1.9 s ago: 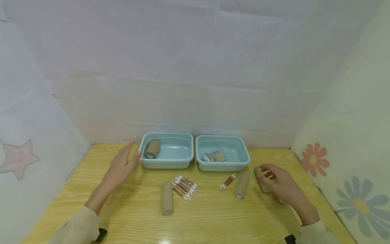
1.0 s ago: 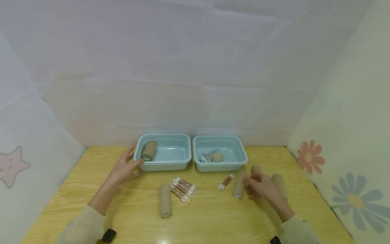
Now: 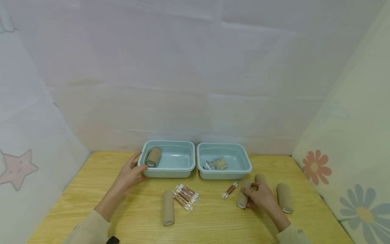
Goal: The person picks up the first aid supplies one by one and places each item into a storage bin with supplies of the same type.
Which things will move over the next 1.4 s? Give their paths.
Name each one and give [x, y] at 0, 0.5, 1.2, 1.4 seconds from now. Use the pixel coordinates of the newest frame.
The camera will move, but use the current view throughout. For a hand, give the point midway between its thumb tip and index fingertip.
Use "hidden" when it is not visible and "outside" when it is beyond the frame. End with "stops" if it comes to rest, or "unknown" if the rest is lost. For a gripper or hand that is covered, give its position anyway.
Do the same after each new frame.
tan bandage roll: [244, 195] [243, 194] [230, 169] [220, 165]
right hand: [242, 187] [240, 185] [226, 161] [216, 156]

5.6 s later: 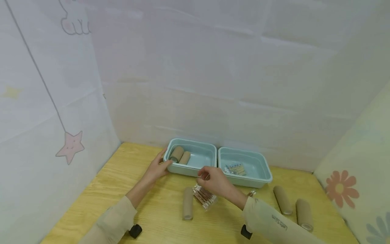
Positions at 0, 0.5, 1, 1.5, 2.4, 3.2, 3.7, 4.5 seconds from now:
tan bandage roll: [188, 203] [188, 203] [188, 203] [188, 204] [190, 201] [188, 181] [188, 170] [192, 153]
right hand: [192, 179] [188, 196] [185, 201] [182, 202] [184, 198] [184, 177] [184, 167] [188, 151]

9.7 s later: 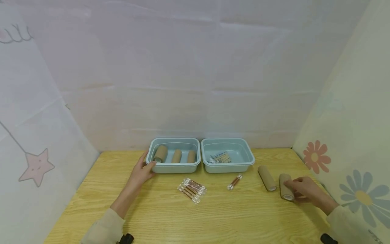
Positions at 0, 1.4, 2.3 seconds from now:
tan bandage roll: [286, 187] [279, 171] [262, 157]
right hand: [283, 183] [277, 166] [257, 152]

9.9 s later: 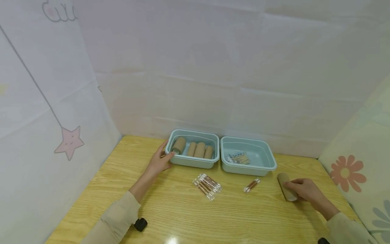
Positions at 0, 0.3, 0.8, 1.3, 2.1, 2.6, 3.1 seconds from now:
tan bandage roll: [287, 186] [287, 187] [287, 182] [281, 173] [255, 155] [239, 149] [223, 147]
right hand: [283, 183] [282, 183] [283, 178] [276, 168] [250, 152] [235, 145] [219, 144]

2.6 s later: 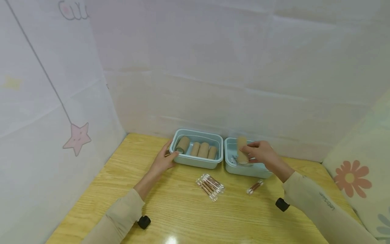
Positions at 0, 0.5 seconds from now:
tan bandage roll: [243, 150] [227, 147]
right hand: [239, 146] [223, 144]

